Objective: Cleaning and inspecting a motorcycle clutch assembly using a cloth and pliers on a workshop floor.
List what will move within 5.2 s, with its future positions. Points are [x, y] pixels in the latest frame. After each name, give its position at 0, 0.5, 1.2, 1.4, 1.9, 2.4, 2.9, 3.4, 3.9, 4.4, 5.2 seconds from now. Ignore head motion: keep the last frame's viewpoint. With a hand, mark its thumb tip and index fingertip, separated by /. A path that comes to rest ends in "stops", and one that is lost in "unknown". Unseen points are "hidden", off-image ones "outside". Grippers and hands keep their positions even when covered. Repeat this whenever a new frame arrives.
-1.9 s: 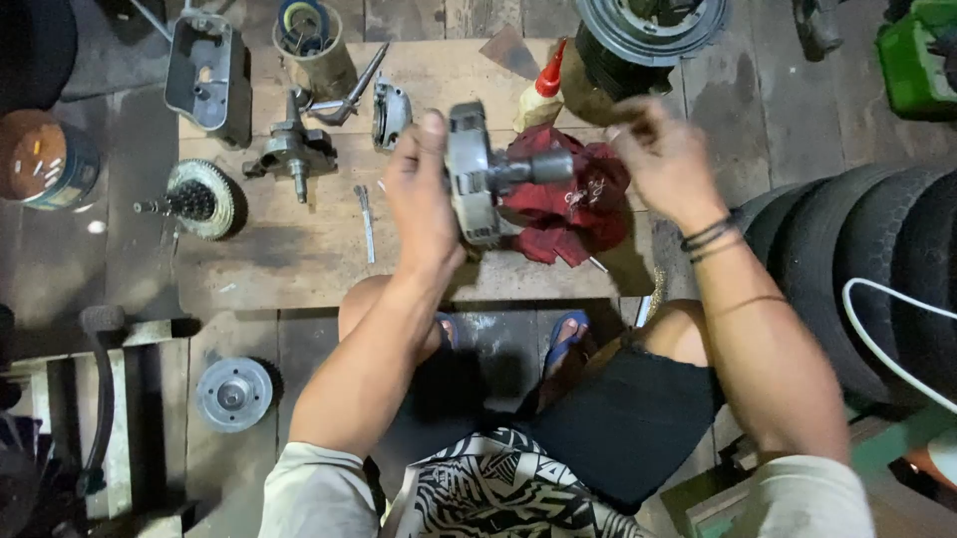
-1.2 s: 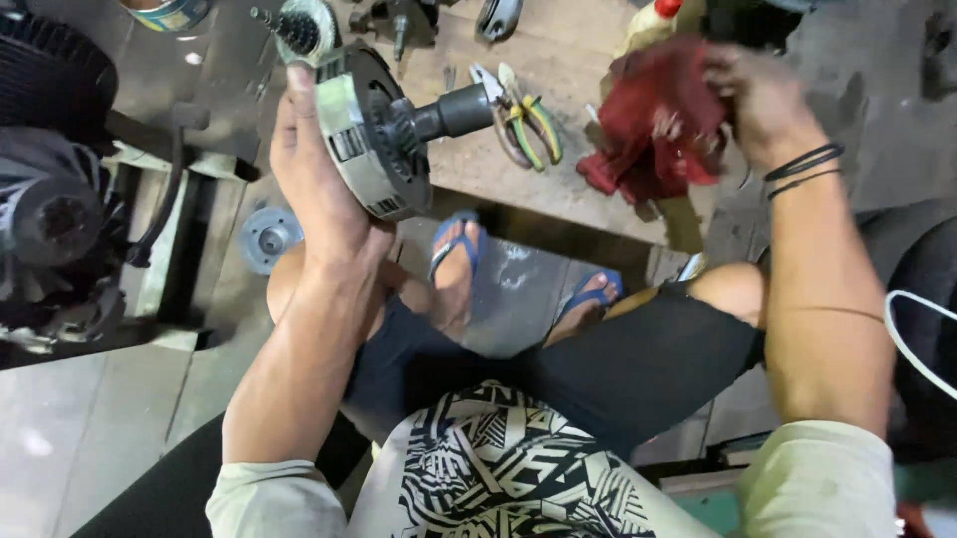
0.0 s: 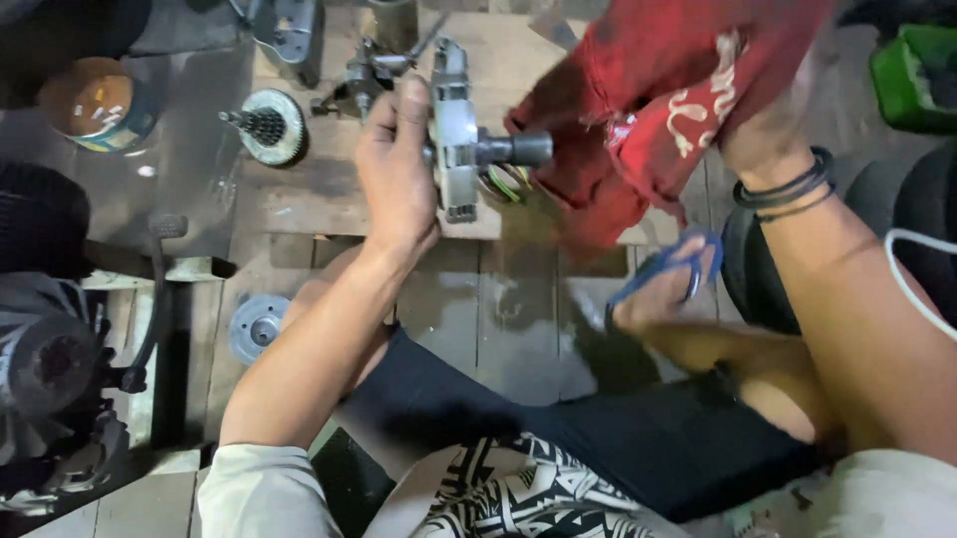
metal clutch assembly with shaft: [459, 146] [532, 199] [523, 181] [520, 180] [530, 202] [555, 209] stops
red cloth with white lettering: [658, 108] [673, 167] [569, 195] [563, 205] [573, 218] [582, 223] [585, 224] [580, 227] [583, 222] stops
left hand: [413, 89]/[426, 130] [491, 148]/[504, 175] [489, 136]/[499, 157] [489, 132]/[500, 153] [499, 145]/[515, 167] [522, 161]/[529, 191] [523, 167]/[528, 195] stops
right hand: [675, 80]/[734, 14] [725, 112]/[670, 83] [553, 210]/[553, 157] [536, 208]/[539, 172] [547, 178]/[547, 179] [555, 188]/[552, 187] [565, 201]/[557, 196] [560, 204]/[555, 203] [557, 201]/[559, 211] [561, 205]/[564, 193] [560, 200]/[561, 207]

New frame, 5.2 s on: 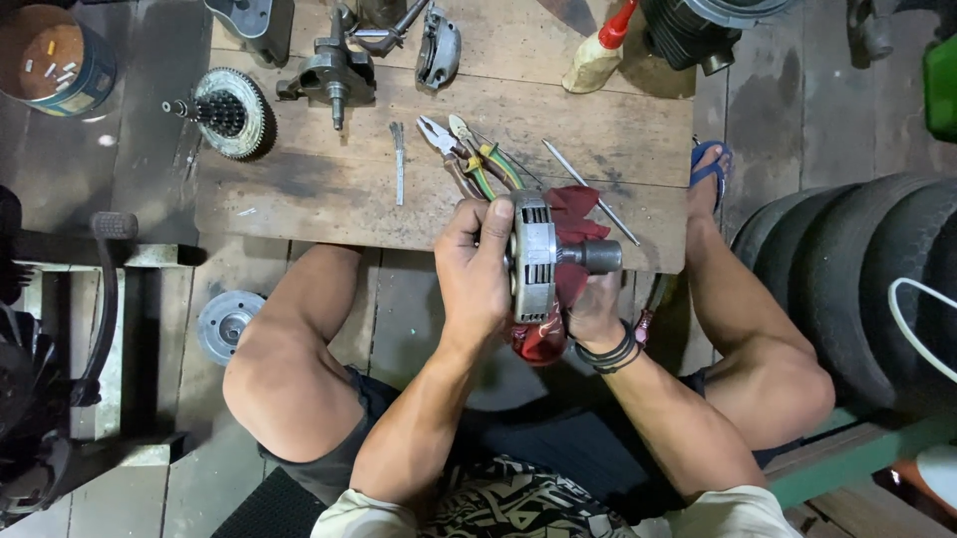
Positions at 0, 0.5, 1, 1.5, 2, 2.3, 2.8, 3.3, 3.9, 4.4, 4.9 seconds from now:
right hand: [543, 248]/[545, 252] [550, 253]/[545, 253] [543, 264]/[546, 252] [546, 257]/[545, 257] [524, 267]/[542, 246] [529, 268]/[550, 235] [535, 250]/[557, 231] [541, 245]/[561, 229] [528, 259]/[558, 219] [538, 251]/[554, 223] [546, 254]/[553, 226]

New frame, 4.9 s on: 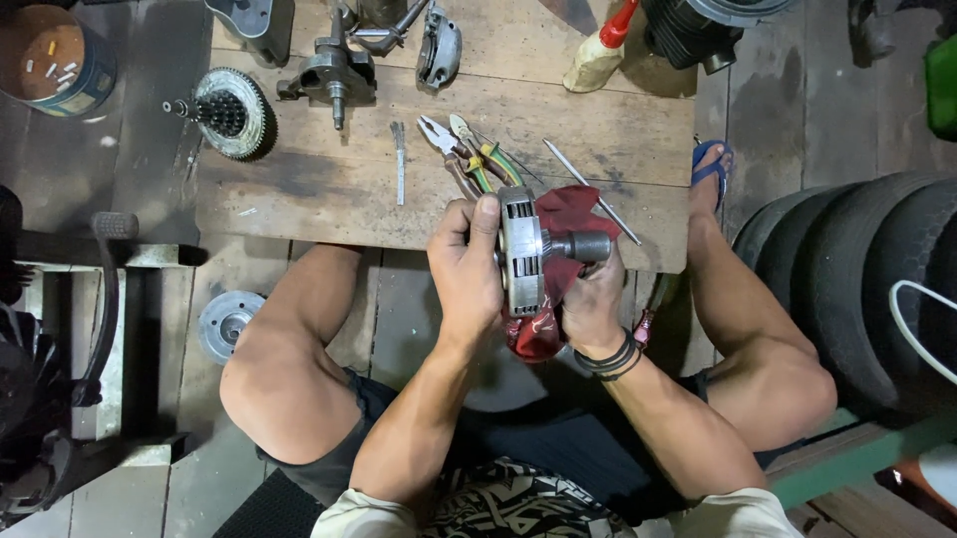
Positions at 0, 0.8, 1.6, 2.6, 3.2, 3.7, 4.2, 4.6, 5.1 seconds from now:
right hand: [546, 255]/[554, 226] [544, 242]/[564, 232] [526, 255]/[550, 229] [535, 241]/[551, 224] [527, 252]/[567, 219] [530, 252]/[564, 221] [524, 247]/[552, 227] [533, 246]/[555, 233] [535, 258]/[553, 236]

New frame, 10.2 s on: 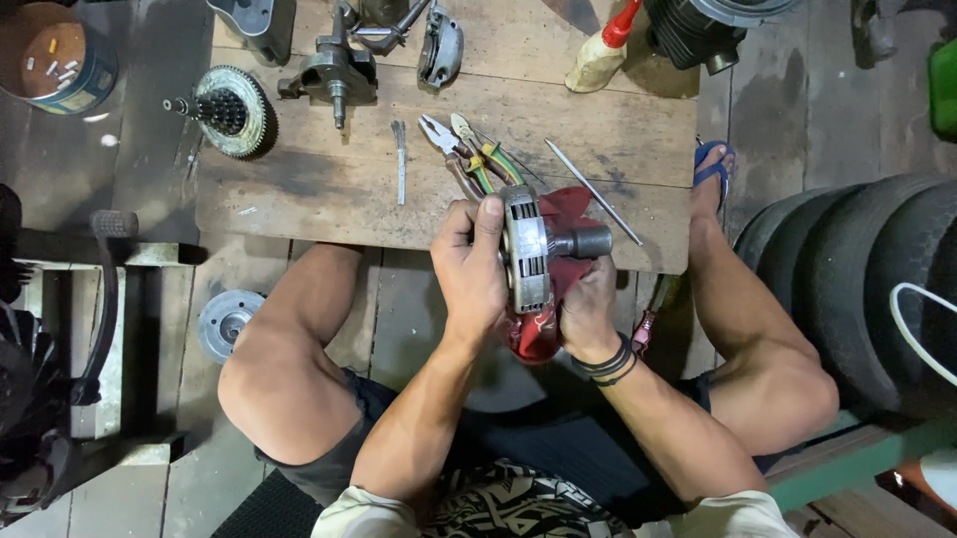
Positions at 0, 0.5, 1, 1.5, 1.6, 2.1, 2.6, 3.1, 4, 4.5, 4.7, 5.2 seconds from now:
right hand: [533, 252]/[547, 232] [531, 251]/[552, 233] [532, 243]/[549, 226] [530, 252]/[562, 221] [527, 249]/[560, 221] [534, 250]/[562, 221] [529, 254]/[562, 218] [537, 251]/[565, 220] [538, 252]/[564, 229] [526, 255]/[559, 226] [534, 252]/[561, 231] [530, 256]/[554, 221]

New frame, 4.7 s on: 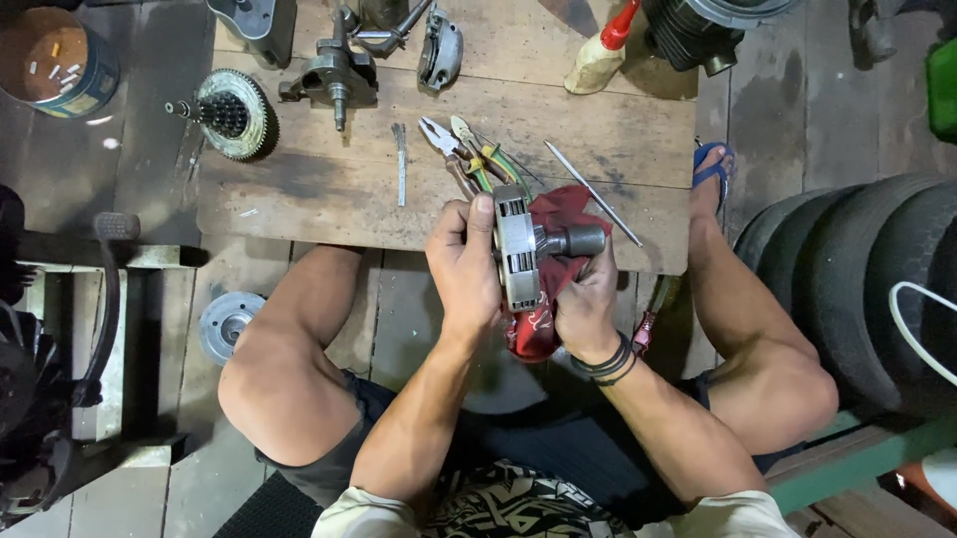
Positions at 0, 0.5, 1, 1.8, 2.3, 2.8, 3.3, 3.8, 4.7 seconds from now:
metal clutch assembly with shaft: [520, 247] [524, 245] [522, 249] [520, 248] [522, 245] [517, 247] [520, 244] [526, 246] [536, 280]
red cloth with white lettering: [552, 276] [557, 275] [554, 277] [551, 276] [555, 270] [549, 274] [555, 274] [559, 273] [583, 311]
left hand: [481, 197]/[489, 231] [483, 198]/[490, 233] [484, 202]/[490, 235] [479, 199]/[487, 232] [484, 199]/[490, 232] [477, 198]/[485, 231] [479, 196]/[488, 231] [486, 202]/[489, 235] [487, 238]/[494, 271]
right hand: [534, 252]/[560, 231] [529, 256]/[553, 221] [523, 252]/[542, 235] [515, 249]/[541, 221] [536, 240]/[560, 220] [527, 248]/[551, 211] [523, 261]/[546, 222] [531, 246]/[541, 222] [568, 260]/[587, 236]

